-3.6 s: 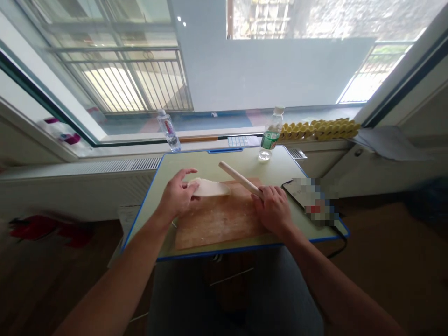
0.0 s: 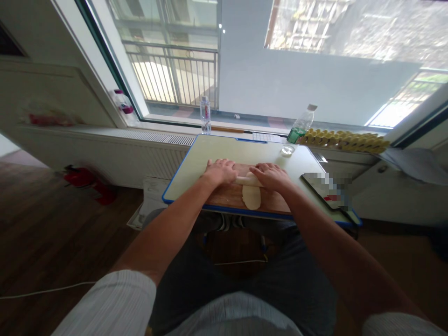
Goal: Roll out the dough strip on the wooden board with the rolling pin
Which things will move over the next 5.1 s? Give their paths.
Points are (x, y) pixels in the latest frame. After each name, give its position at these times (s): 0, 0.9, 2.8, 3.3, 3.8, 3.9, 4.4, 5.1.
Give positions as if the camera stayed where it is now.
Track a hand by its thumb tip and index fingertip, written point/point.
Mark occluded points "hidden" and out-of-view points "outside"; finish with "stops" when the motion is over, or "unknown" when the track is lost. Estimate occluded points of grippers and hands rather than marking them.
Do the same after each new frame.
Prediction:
wooden rolling pin: (246, 180) (247, 181) (249, 171) (250, 168) (248, 172) (248, 173) (249, 174) (250, 169)
left hand: (237, 170)/(235, 164) (238, 170)/(237, 165) (241, 158)/(237, 158) (240, 153)/(235, 154) (240, 162)/(237, 160) (241, 164)/(237, 161) (242, 165)/(238, 163) (241, 154)/(236, 155)

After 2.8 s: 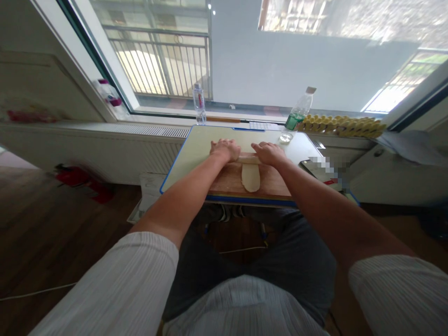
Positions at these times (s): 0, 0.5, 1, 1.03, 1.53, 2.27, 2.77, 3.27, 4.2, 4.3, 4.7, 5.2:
wooden rolling pin: (247, 160) (248, 157) (246, 161) (246, 161) (247, 163) (248, 157) (247, 155) (246, 157) (249, 168) (252, 168) (251, 169) (246, 172)
left hand: (239, 147)/(235, 147) (237, 141)/(232, 143) (238, 151)/(235, 149) (238, 153)/(235, 150) (239, 153)/(235, 152) (238, 143)/(233, 144) (238, 140)/(232, 140) (237, 147)/(232, 146) (240, 156)/(237, 157) unknown

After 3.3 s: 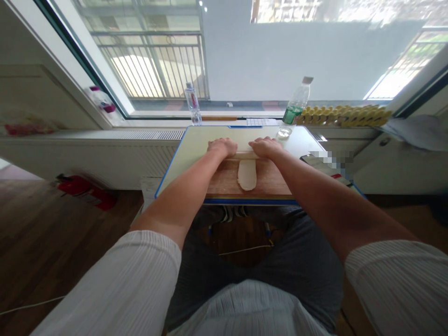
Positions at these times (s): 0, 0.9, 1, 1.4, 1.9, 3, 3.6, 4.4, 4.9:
wooden rolling pin: (244, 156) (247, 167) (250, 167) (249, 168) (243, 172) (243, 174) (243, 171) (243, 168) (242, 167)
left hand: (234, 146)/(229, 145) (237, 155)/(234, 156) unknown
right hand: (247, 145)/(251, 145) (252, 170)/(255, 163) (255, 171)/(256, 166) (255, 174)/(255, 169) (254, 178)/(253, 172) (255, 165)/(254, 163) (257, 161)/(254, 161) unknown

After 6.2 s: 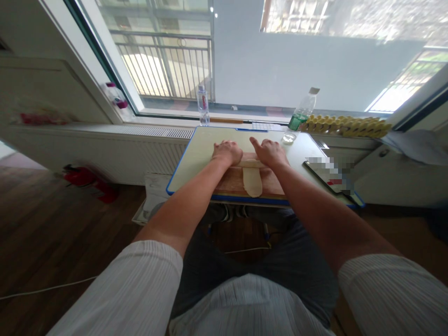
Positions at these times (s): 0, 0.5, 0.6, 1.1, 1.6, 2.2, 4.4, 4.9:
left hand: (238, 149)/(236, 150) (238, 146)/(234, 146) (237, 145)/(234, 146) (239, 149)/(237, 150) (243, 156)/(240, 155) (243, 165)/(240, 160) (246, 155)/(243, 155) (244, 153)/(240, 153)
right hand: (251, 137)/(261, 144) (250, 133)/(260, 145) (250, 133)/(260, 145) (249, 140)/(258, 149) (251, 157)/(252, 151) (256, 165)/(259, 162) (254, 159)/(252, 156) unknown

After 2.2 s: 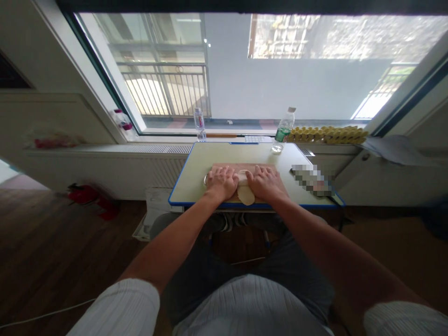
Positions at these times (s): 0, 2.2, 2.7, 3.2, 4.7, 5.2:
wooden rolling pin: (243, 178) (243, 176) (243, 173) (243, 170) (243, 172) (243, 168)
left hand: (236, 175)/(234, 170) (239, 166)/(237, 166) (237, 164)/(235, 164) (236, 160)/(234, 161) (239, 162)/(235, 164) (238, 156)/(234, 157)

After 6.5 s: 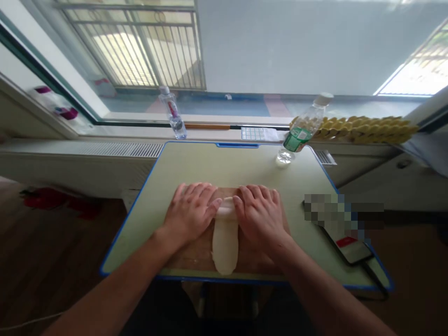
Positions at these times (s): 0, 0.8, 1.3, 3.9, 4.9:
wooden rolling pin: (226, 211) (227, 209) (224, 225) (228, 204) (229, 199)
left hand: (219, 200)/(220, 189) (217, 201)/(216, 190) (211, 223)/(213, 205) (219, 184)/(217, 183) (222, 177)/(219, 177)
right hand: (235, 195)/(238, 191) (238, 195)/(239, 191) (240, 230)/(239, 205) (231, 183)/(242, 185) (229, 169)/(243, 179)

